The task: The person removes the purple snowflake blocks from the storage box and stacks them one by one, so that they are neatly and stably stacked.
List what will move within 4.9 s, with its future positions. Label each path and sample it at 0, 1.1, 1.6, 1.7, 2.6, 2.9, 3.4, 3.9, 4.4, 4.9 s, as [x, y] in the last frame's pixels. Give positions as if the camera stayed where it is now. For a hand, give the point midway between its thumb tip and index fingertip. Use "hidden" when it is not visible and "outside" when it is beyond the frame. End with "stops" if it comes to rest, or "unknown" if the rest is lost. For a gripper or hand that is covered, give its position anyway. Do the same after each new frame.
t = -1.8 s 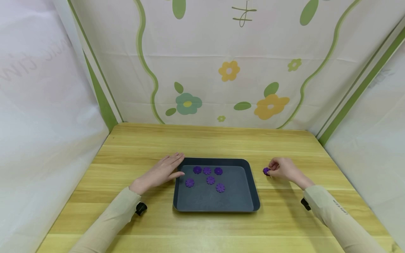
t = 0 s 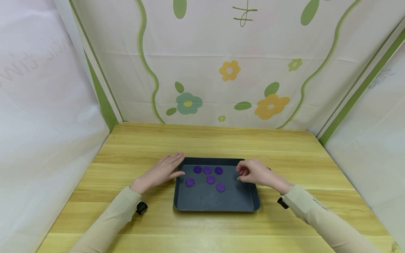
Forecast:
light purple snowflake block: [221, 187] [221, 187] [220, 187] [220, 187] [220, 187] [220, 188] [221, 188] [225, 183] [234, 174] [241, 171]
right hand: [239, 178] [223, 188] [221, 189] [221, 189] [221, 189] [221, 189] [222, 190] [227, 184] [235, 177] [244, 174]

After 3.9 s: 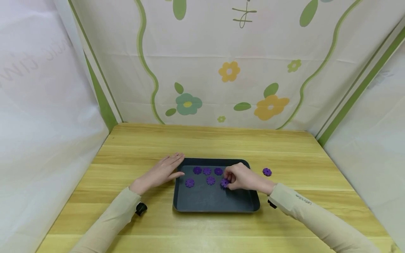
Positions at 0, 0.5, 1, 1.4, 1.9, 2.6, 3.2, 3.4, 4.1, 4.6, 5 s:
light purple snowflake block: [225, 183] [233, 175] [241, 172] [247, 168] [254, 167] [265, 166] [267, 168] [267, 169] [270, 181] stops
right hand: [227, 185] [235, 178] [244, 175] [250, 171] [257, 170] [267, 170] [270, 171] [270, 172] [272, 175] [273, 185] [272, 185]

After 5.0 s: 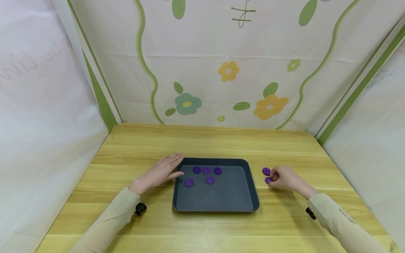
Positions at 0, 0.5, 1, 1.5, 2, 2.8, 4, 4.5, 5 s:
light purple snowflake block: [269, 181] [269, 178] [267, 170] stops
right hand: [272, 185] [273, 182] [271, 174] [269, 174] [269, 174] [255, 166] [222, 171] [219, 173] [218, 173]

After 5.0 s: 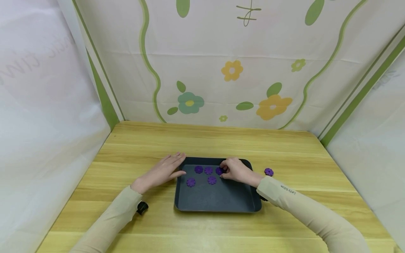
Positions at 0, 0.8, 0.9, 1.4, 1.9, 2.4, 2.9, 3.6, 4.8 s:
dark purple snowflake block: [220, 171] [220, 173] [220, 173] [221, 173] [228, 170] [237, 167] [247, 164] [258, 164] [268, 170]
right hand: [220, 173] [221, 175] [221, 176] [223, 175] [230, 172] [239, 170] [250, 166] [262, 167] [272, 173]

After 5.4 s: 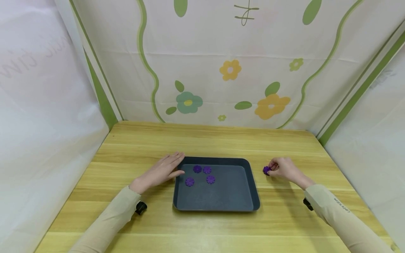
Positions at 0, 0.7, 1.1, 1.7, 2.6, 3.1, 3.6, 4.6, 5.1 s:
right hand: [270, 173] [270, 174] [270, 173] [265, 167] [238, 171] [227, 177] [218, 179] [211, 180] [211, 181]

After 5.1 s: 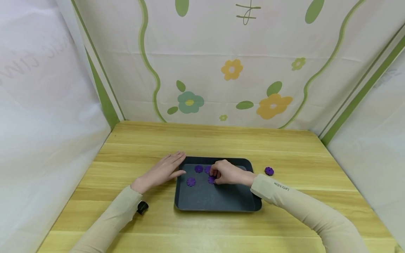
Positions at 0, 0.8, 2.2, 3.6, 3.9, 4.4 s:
light purple snowflake block: [212, 180] [212, 180] [240, 168] [268, 166] [269, 168] [269, 170]
right hand: [213, 181] [213, 182] [242, 171] [271, 170] [272, 171] [272, 173]

